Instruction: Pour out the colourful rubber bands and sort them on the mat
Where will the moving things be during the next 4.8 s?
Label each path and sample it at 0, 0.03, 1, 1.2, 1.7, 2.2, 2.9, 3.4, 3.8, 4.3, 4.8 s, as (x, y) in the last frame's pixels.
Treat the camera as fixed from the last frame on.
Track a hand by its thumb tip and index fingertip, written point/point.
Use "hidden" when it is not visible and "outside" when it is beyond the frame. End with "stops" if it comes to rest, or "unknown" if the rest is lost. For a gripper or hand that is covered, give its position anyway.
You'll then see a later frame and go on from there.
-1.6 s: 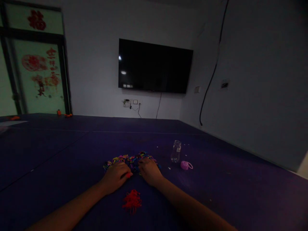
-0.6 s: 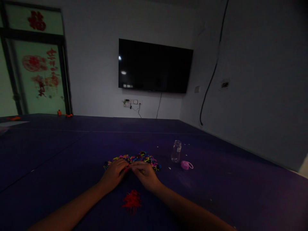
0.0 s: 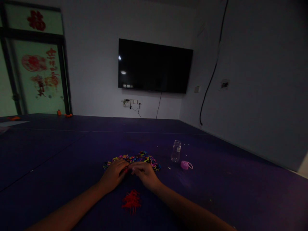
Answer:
small bunch of red rubber bands: (128, 170) (127, 170) (126, 167) (126, 168) (125, 168) (125, 170) (134, 186) (131, 191) (129, 195) stops
left hand: (129, 169)/(131, 169) (129, 169)/(131, 169) (125, 166)/(125, 168) (126, 166)/(125, 169) (126, 166)/(124, 169) (125, 168)/(124, 173) (137, 185)/(127, 185) (135, 197)/(125, 188) (131, 199)/(125, 191) (130, 199)/(126, 194) (129, 197)/(129, 195)
right hand: (133, 167)/(132, 177) (133, 168)/(132, 177) (130, 168)/(131, 180) (130, 169)/(130, 180) (129, 171)/(129, 182) (129, 172)/(131, 184) (146, 155)/(146, 166) (147, 154)/(146, 165) (149, 153)/(147, 164) (154, 152)/(151, 161) (155, 151)/(151, 159)

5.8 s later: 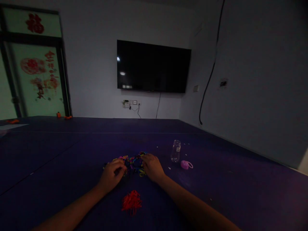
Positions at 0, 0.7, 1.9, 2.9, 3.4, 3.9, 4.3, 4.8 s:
right hand: (144, 163)/(139, 159) (138, 166)/(138, 160) (136, 169)/(135, 172) (144, 163)/(140, 164) (143, 168)/(137, 164) (145, 164)/(139, 157) (138, 169)/(133, 165) (138, 169)/(135, 164)

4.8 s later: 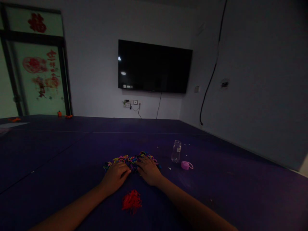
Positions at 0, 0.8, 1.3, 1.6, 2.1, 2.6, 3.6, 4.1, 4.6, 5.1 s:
right hand: (138, 169)/(135, 164) (137, 168)/(136, 163) (139, 167)/(136, 166) (139, 165)/(136, 166) (132, 176)/(128, 176) (132, 180)/(126, 176) (131, 182)/(128, 178) (131, 183)/(128, 180) (132, 178)/(129, 175) (147, 162)/(147, 161)

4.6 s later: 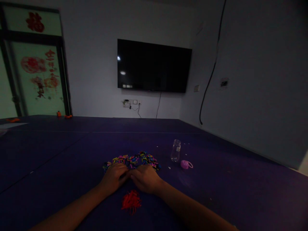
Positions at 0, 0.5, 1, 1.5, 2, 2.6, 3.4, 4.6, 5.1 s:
right hand: (132, 178)/(128, 175) (146, 162)/(146, 160) (140, 165)/(138, 164) (135, 171)/(135, 172) (152, 159)/(149, 156) (150, 163)/(147, 162) (154, 159)/(150, 156) (151, 160)/(143, 159) (152, 161)/(149, 163)

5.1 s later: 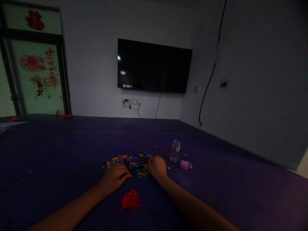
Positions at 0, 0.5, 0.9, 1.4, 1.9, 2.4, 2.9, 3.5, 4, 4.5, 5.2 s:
a few red rubber bands: (129, 176) (129, 176) (129, 176) (129, 176) (129, 176) (129, 176) (129, 176) (129, 173) (129, 169) (131, 171) (133, 193)
left hand: (130, 175)/(129, 178) (130, 175)/(129, 178) (130, 175)/(129, 178) (130, 175)/(129, 178) (130, 175)/(129, 178) (130, 175)/(129, 178) (129, 175)/(129, 178) (130, 172)/(129, 176) (128, 169)/(131, 169) (130, 171)/(130, 174) (135, 194)/(131, 199)
right hand: (151, 161)/(149, 164) (151, 164)/(148, 163) (150, 163)/(149, 165) (150, 163)/(144, 161) (147, 165)/(140, 165) (145, 165)/(139, 167) (146, 167)/(139, 167) (140, 165)/(132, 162) (134, 172)/(128, 172) (142, 165)/(134, 165) (153, 160)/(147, 155)

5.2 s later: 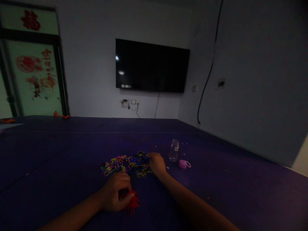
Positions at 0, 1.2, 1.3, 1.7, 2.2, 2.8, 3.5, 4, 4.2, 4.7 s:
left hand: (134, 194)/(130, 199) (128, 170)/(124, 180) stops
right hand: (152, 159)/(146, 155) (153, 160)/(148, 159) (153, 160)/(147, 158) (152, 159)/(147, 157) (149, 163)/(143, 160) (146, 165)/(139, 163) (146, 164)/(142, 157) (146, 162)/(141, 161) (146, 163)/(141, 160) (149, 160)/(144, 161)

